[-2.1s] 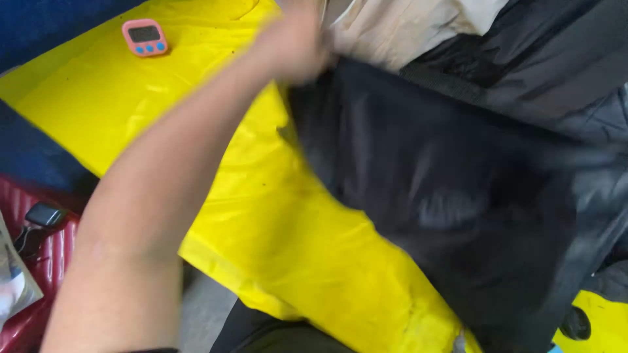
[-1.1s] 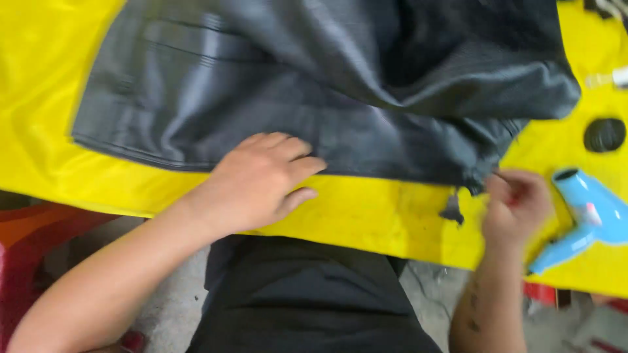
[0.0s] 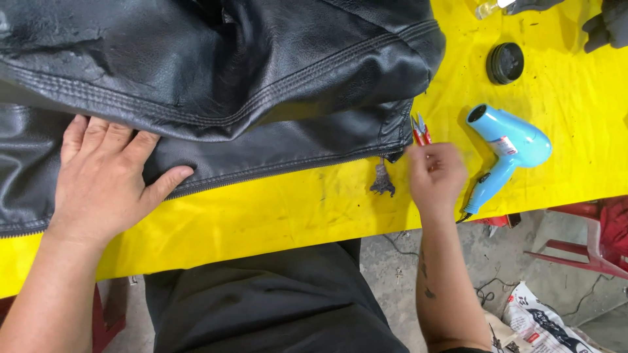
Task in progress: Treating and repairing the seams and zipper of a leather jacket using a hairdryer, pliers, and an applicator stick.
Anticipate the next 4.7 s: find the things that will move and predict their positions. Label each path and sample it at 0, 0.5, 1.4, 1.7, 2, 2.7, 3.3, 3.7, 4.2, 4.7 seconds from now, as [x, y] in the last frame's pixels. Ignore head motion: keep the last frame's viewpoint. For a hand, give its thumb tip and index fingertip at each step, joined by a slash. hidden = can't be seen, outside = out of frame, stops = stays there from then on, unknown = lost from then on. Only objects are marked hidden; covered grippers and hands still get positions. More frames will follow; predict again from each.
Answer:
applicator stick with cloth tip: [382, 165] [432, 191] [609, 144] [597, 85] [605, 60] [580, 29] [461, 129] [449, 131] [443, 127] [419, 129]
left hand: [188, 174]/[151, 133] [185, 173]/[155, 120] [179, 179]/[151, 132] [177, 175]/[152, 130] [176, 173]/[148, 129] [175, 169]/[141, 132] [321, 193]/[331, 169] [335, 167]/[351, 146] [333, 172]/[351, 146] [333, 173]/[347, 145]
right hand: [409, 147]/[414, 155] [441, 205]/[433, 194] [571, 108]/[570, 106] [550, 65]/[560, 64] [552, 48]/[557, 46] [523, 52]/[521, 60] [393, 133]/[391, 131] [379, 131]/[386, 143] [379, 136]/[387, 135] [381, 130]/[388, 134]

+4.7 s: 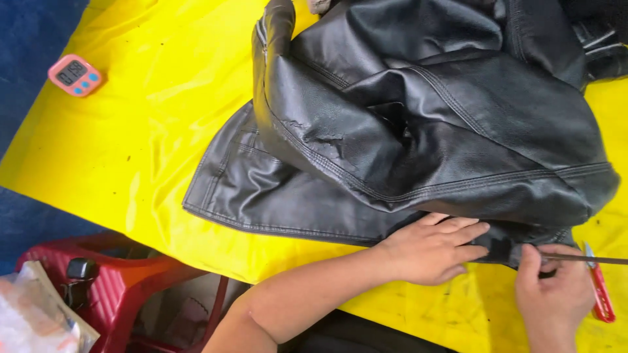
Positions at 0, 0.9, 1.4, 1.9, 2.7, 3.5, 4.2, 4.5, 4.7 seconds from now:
applicator stick with cloth tip: [579, 259] [578, 266] [626, 282] outside outside [610, 284] [532, 264] [563, 259] [609, 269]
right hand: [527, 248]/[537, 255] [537, 251]/[539, 257] [525, 259]/[533, 260] [552, 249]/[559, 251] [546, 247]/[548, 252] [523, 257]/[529, 258] [472, 249]/[481, 246] [508, 245]/[515, 246] [511, 246]/[517, 246]

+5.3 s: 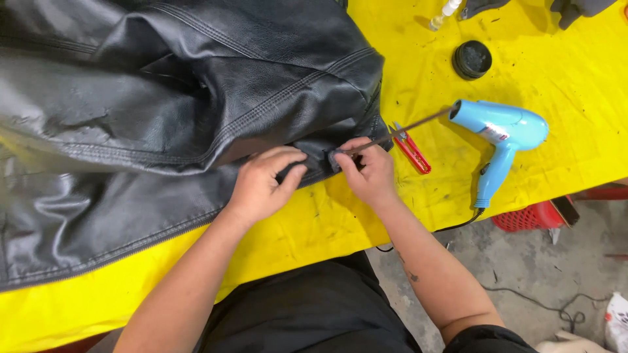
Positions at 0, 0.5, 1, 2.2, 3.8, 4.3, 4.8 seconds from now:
applicator stick with cloth tip: [392, 134] [386, 136] [381, 141] [378, 157] [376, 177] [329, 198] [325, 179]
left hand: [302, 168]/[307, 157] [275, 146]/[282, 148] [277, 146]/[281, 148] [300, 166]/[305, 157] outside [282, 179]/[288, 163] [272, 181]/[282, 167]
right hand: [339, 153]/[343, 151] [336, 164]/[340, 162] [334, 171]/[338, 168] [342, 161]/[344, 155] [314, 175]/[318, 173] [292, 188]/[293, 185] [284, 190]/[288, 187]

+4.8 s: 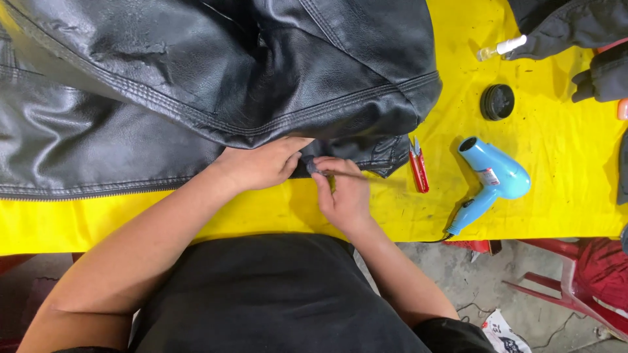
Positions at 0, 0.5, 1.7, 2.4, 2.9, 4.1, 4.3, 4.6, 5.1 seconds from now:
applicator stick with cloth tip: [355, 176] [364, 146] [354, 166] [361, 131] [351, 143] [361, 134] [339, 161] [348, 138] [329, 141]
left hand: [300, 157]/[310, 145] [299, 155]/[308, 145] [295, 155]/[309, 141] [293, 151]/[306, 143] [292, 151]/[307, 140] [294, 150]/[307, 141] [291, 154]/[310, 141] [291, 156]/[304, 145] [260, 147]/[266, 125]
right hand: [312, 172]/[316, 170] [313, 170]/[319, 163] [307, 170]/[311, 165] [308, 153]/[313, 147] [303, 159]/[308, 154] [306, 158]/[311, 151] [293, 173]/[297, 167] [301, 159]/[305, 152] [289, 158]/[295, 155]

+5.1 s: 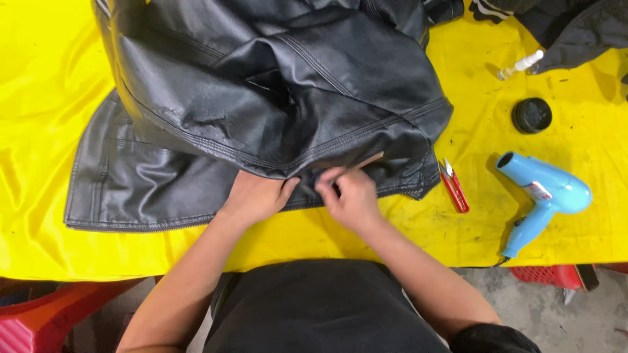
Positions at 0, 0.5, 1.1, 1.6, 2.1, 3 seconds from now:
applicator stick with cloth tip: [351, 170] [338, 189] [370, 174] [383, 173] [376, 169] [541, 159]
left hand: [294, 180]/[298, 162] [289, 181]/[291, 161] [289, 185]/[287, 164] [288, 183]/[285, 163] [292, 182]/[289, 159] [300, 180]/[287, 165]
right hand: [319, 187]/[323, 184] [312, 196]/[316, 192] [343, 187]/[350, 187] [352, 189]/[359, 187] [345, 183]/[355, 184] [480, 146]/[486, 148]

